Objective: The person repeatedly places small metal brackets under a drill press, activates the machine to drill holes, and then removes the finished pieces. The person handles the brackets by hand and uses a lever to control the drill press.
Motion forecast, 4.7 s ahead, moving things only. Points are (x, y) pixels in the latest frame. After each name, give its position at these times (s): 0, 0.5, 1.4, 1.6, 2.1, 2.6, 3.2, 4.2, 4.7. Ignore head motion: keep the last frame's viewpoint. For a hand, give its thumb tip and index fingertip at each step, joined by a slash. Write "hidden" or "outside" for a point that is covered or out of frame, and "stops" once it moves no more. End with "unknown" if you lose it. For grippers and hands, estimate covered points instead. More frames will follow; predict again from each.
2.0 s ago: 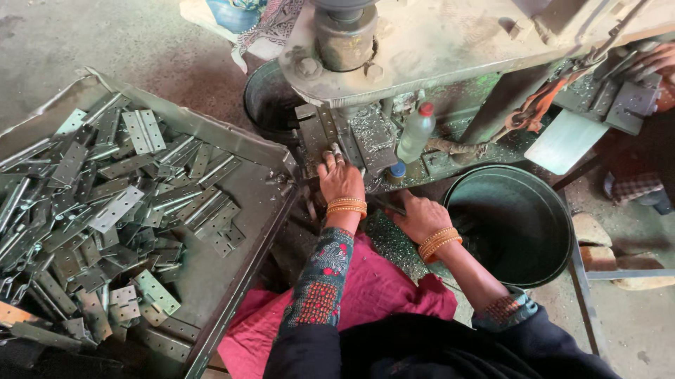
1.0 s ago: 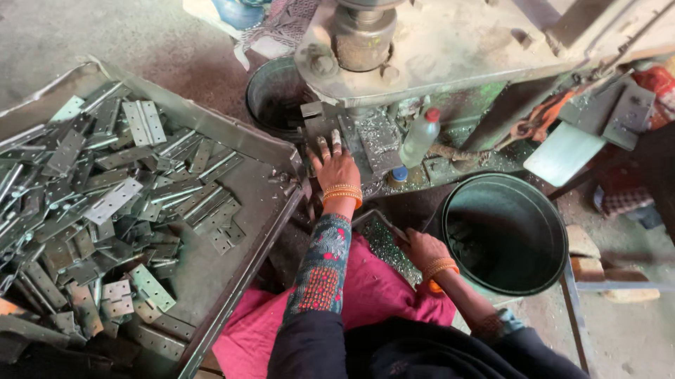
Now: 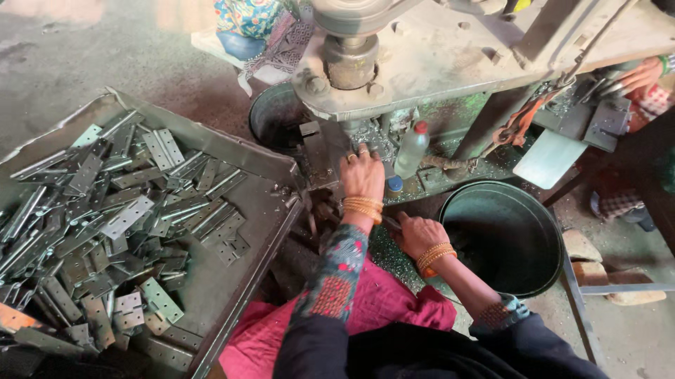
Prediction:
steel hinges with pins: (356, 147) (340, 154) (333, 142) (336, 144) (335, 137) (346, 134) hidden hidden hidden
dark steel hinges with pins: (211, 220) (211, 220) (211, 220) (211, 220) (211, 220) (229, 223) (345, 166) (334, 141) (333, 133)
left hand: (369, 165)/(367, 159) (357, 176)/(350, 175) (345, 168)/(341, 162) (349, 168)/(345, 158) (350, 165)/(343, 157) (238, 231)/(231, 216) (369, 189)/(357, 171) (347, 164)/(343, 155) (344, 158)/(341, 148)
right hand: (393, 232)/(403, 217) (391, 229)/(404, 215) (397, 245)/(409, 244) (398, 244)/(409, 245) (400, 250)/(413, 248) (400, 247)/(410, 242) (396, 244)/(407, 237) (398, 243)/(408, 239) (396, 243)/(404, 241)

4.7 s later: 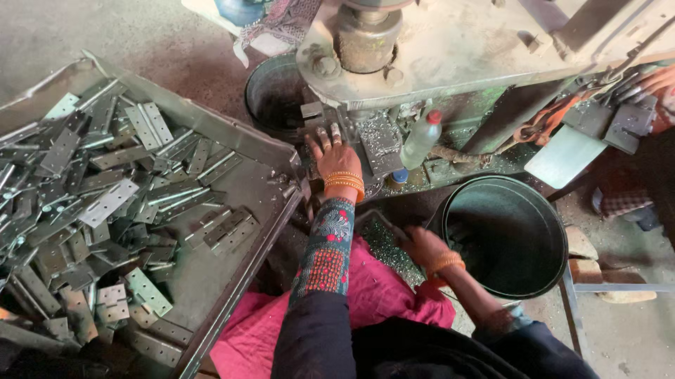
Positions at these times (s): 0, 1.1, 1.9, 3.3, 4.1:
dark steel hinges with pins: (336, 123) (347, 157) (339, 140) (344, 129) (344, 129)
pair of dull steel hinges: (230, 228) (230, 228) (230, 228) (223, 213) (234, 214)
left hand: (346, 151)/(343, 139) (366, 186)/(352, 176) (357, 165)/(348, 153) (243, 224)/(248, 198) (252, 218)/(254, 205)
right hand: (395, 242)/(403, 240) (390, 237)/(406, 223) (398, 240)/(410, 239) stops

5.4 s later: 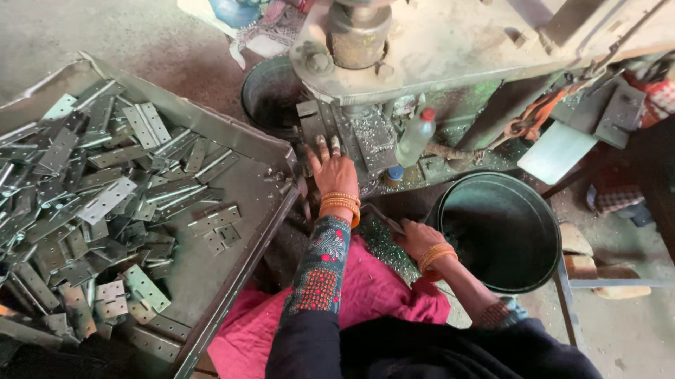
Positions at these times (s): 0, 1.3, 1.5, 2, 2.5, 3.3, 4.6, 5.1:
bent metal lever handle: (374, 211) (389, 216) (385, 213) (381, 217) (382, 215) (380, 212) (386, 187) (384, 202)
pair of dull steel hinges: (332, 132) (357, 141) (344, 147) (338, 139) (344, 135) (332, 124) (341, 124) hidden
pair of grey steel hinges: (217, 225) (217, 225) (217, 225) (217, 225) (217, 225) (217, 225) (322, 221) (342, 163)
left hand: (347, 158)/(343, 149) (371, 157)/(369, 151) (364, 176)/(355, 168) (361, 165)/(351, 159) (359, 160)/(350, 150) (344, 150)/(335, 132) (321, 221)/(314, 209) (360, 190)/(351, 189)
right hand: (393, 238)/(406, 232) (392, 231)/(406, 216) (393, 232)/(407, 217) (395, 241)/(408, 239) (396, 239)/(409, 241) (397, 238)/(409, 239) (336, 236)/(332, 213) (402, 200)/(404, 197)

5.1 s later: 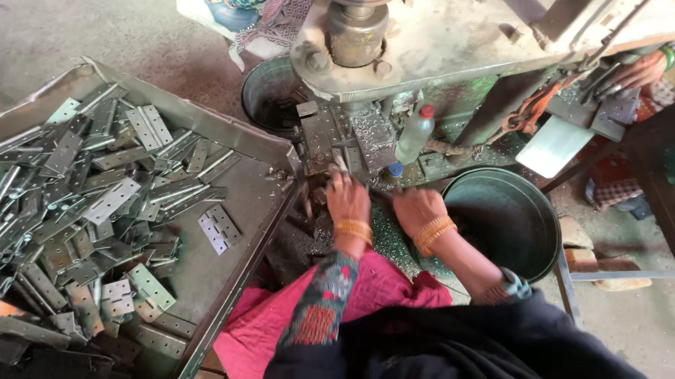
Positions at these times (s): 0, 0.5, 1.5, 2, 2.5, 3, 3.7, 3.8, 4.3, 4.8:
bent metal lever handle: (383, 195) (377, 204) (374, 198) (379, 202) (382, 201) (378, 210) (375, 202) (375, 209) (375, 208) (377, 213)
pair of grey steel hinges: (341, 158) (335, 135) (328, 117) (351, 161) (341, 138) (336, 131) (333, 128) (334, 131) (331, 125) (337, 124)
left hand: (359, 184)/(350, 184) (352, 164)/(348, 160) (343, 145)/(339, 138) (357, 188)/(346, 170) (366, 163)/(353, 156) (356, 160)/(344, 147) (348, 155)/(345, 153) (350, 155)/(348, 148) (344, 155)/(340, 137) (321, 188)/(318, 172)
right hand: (400, 193)/(402, 190) (391, 225)/(402, 223) (392, 228)/(408, 227) (392, 217)/(405, 208) (388, 217)/(402, 202) (394, 228)/(409, 226) (392, 229)/(403, 229) (394, 227)/(405, 228) (392, 236)/(404, 233) (397, 239)/(410, 234)

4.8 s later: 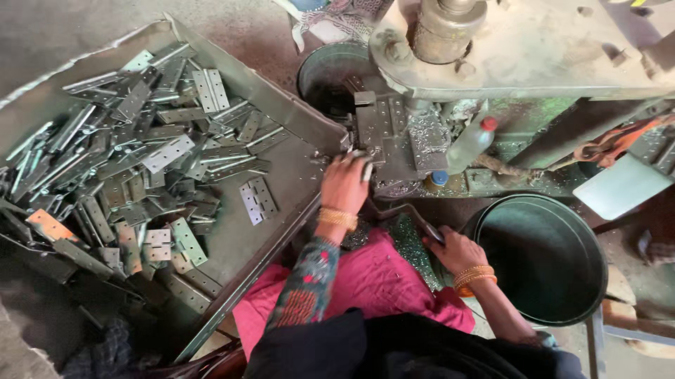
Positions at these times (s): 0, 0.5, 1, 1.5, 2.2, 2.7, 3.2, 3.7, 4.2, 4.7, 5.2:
shiny open steel hinge: (258, 200) (255, 210) (321, 180) (412, 148) (390, 119) (398, 110) (394, 114) (393, 96) hidden hidden hidden
left hand: (361, 173)/(361, 155) (260, 190)/(234, 186) (303, 187)/(307, 172) (404, 176)/(413, 155) (403, 153)/(392, 142) (402, 147)/(397, 123) (390, 148)/(385, 138) (390, 128)/(386, 124) (398, 193)/(399, 177) (409, 174)/(395, 166) (409, 158)/(394, 148)
right hand: (426, 239)/(439, 237) (426, 236)/(437, 232) (424, 238)/(438, 229) (421, 239)/(438, 226) (426, 236)/(439, 233) (423, 230)/(435, 229) (422, 232)/(433, 228) (421, 228)/(433, 234) (432, 234)/(448, 225) (428, 232)/(444, 219) (430, 232)/(443, 232)

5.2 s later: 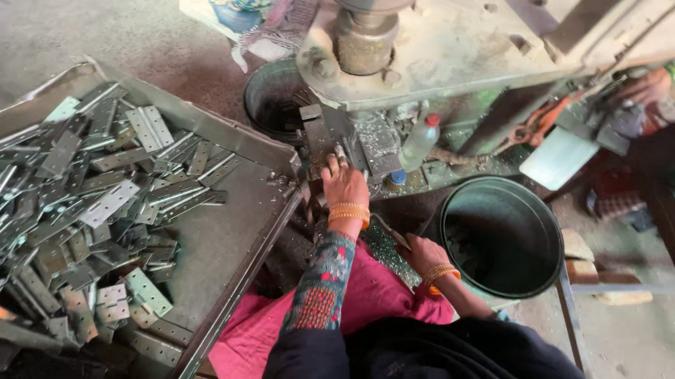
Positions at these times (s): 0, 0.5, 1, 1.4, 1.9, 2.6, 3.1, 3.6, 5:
bent metal lever handle: (379, 220) (375, 211) (378, 212) (379, 212) (359, 193) (391, 198) (391, 198) (384, 207) (377, 214)
bunch of steel hinges: (217, 169) (217, 169) (217, 169) (217, 169) (188, 169) (262, 245) (333, 216) (345, 170) (333, 135)
left hand: (363, 173)/(348, 166) (349, 161)/(346, 159) (347, 161)/(344, 159) (347, 176)/(336, 167) (221, 186)/(209, 182) (282, 238)/(280, 232) (333, 208)/(331, 199) (363, 197)/(349, 194) (343, 161)/(341, 156)
right hand: (398, 240)/(410, 238) (394, 241)/(406, 236) (396, 240)/(409, 235) (402, 230)/(414, 217) (378, 199)/(389, 185) (297, 253)/(289, 216) (352, 217)/(345, 199) (398, 214)/(400, 207) (394, 241)/(407, 239)

